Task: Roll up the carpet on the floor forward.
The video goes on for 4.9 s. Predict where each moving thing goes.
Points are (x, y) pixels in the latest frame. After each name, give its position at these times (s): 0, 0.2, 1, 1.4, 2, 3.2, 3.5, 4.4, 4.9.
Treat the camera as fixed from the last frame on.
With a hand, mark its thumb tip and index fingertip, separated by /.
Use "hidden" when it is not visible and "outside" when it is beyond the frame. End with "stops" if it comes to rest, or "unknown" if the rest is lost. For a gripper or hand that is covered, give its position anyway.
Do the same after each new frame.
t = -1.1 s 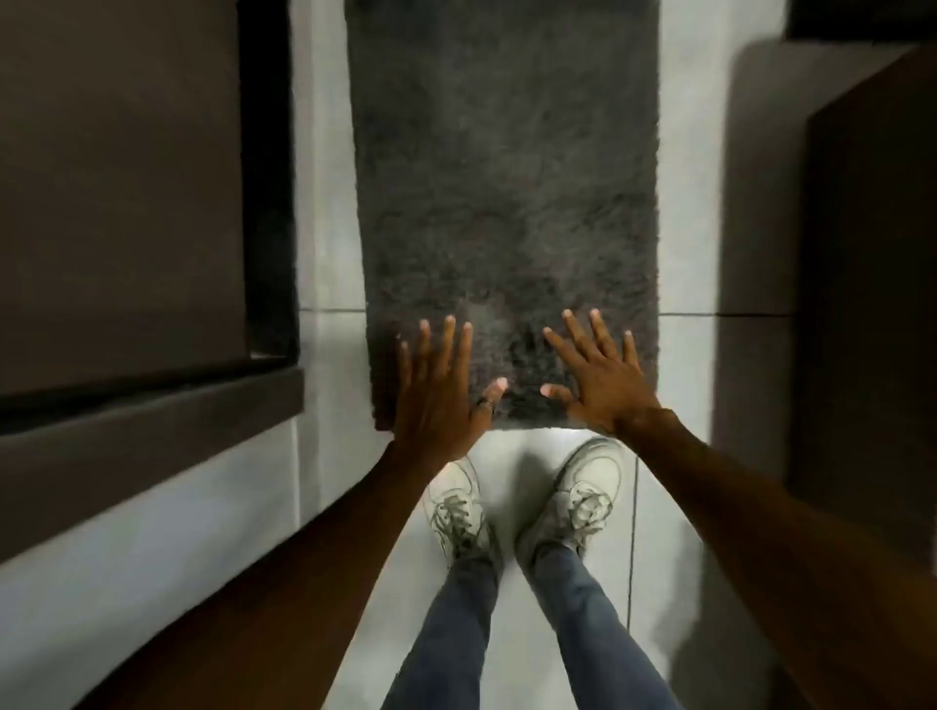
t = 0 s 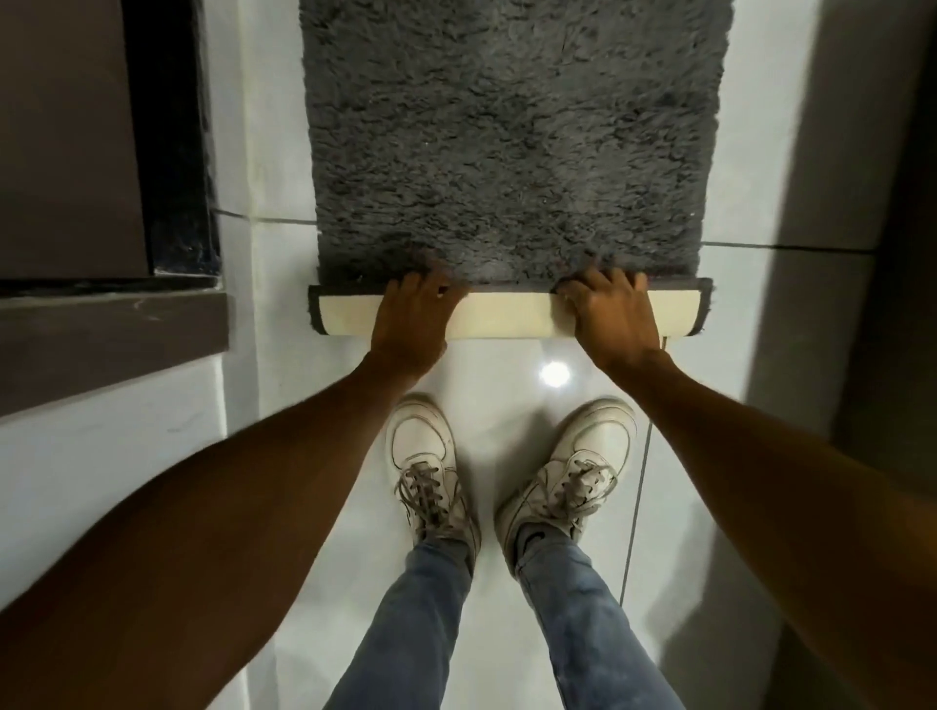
gray shaggy carpet with cream backing: (512, 154) (511, 187) (509, 177) (513, 176) (520, 168) (521, 147) (520, 169) (536, 220) (534, 198)
left hand: (431, 325)/(456, 285) (463, 349)/(460, 295) (450, 317)/(469, 277) (478, 300)/(478, 247) (477, 307)/(483, 285) (501, 327)/(497, 255) (498, 309)/(496, 246) (505, 348)/(506, 276) (505, 309)/(503, 214)
right hand: (574, 305)/(568, 287) (562, 350)/(567, 302) (565, 320)/(564, 290) (558, 294)/(555, 247) (585, 297)/(588, 279) (545, 315)/(553, 269) (544, 298)/(559, 241) (545, 339)/(549, 290) (531, 309)/(561, 204)

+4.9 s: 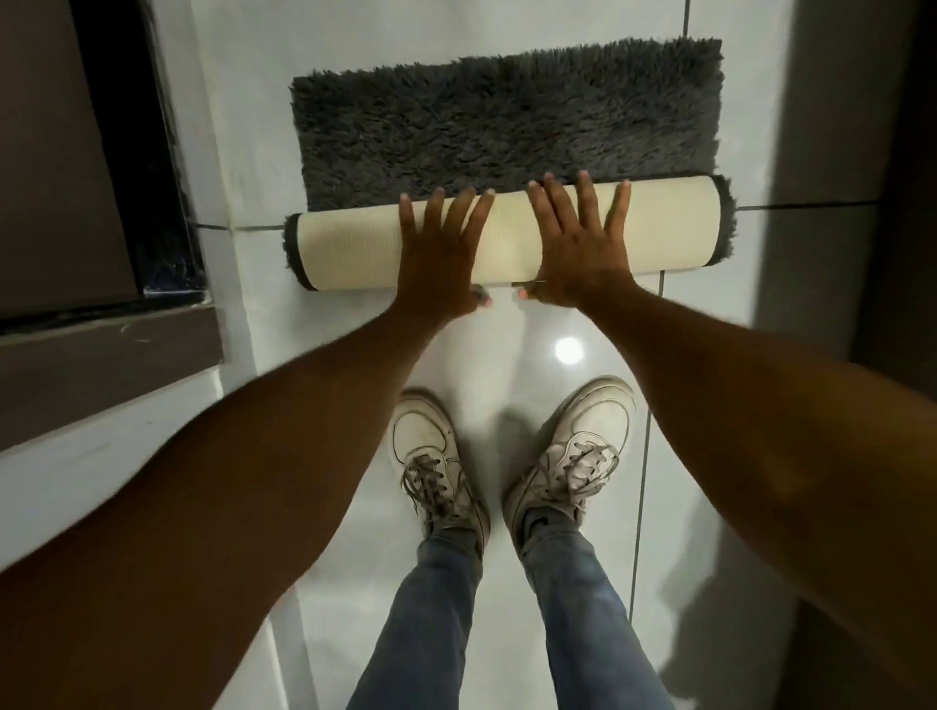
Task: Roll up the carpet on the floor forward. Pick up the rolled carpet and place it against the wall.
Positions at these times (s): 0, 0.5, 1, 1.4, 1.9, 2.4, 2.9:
gray shaggy carpet with cream backing: (509, 183) (530, 317) (541, 305) (557, 272) outside hidden hidden
left hand: (491, 299)/(480, 202) (491, 387)/(512, 308) (512, 386)/(526, 273) (515, 317)/(532, 227) (458, 119)/outside unknown
right hand: (517, 297)/(538, 186) (538, 395)/(555, 325) (563, 356)/(575, 327) (601, 265)/(569, 276) outside unknown

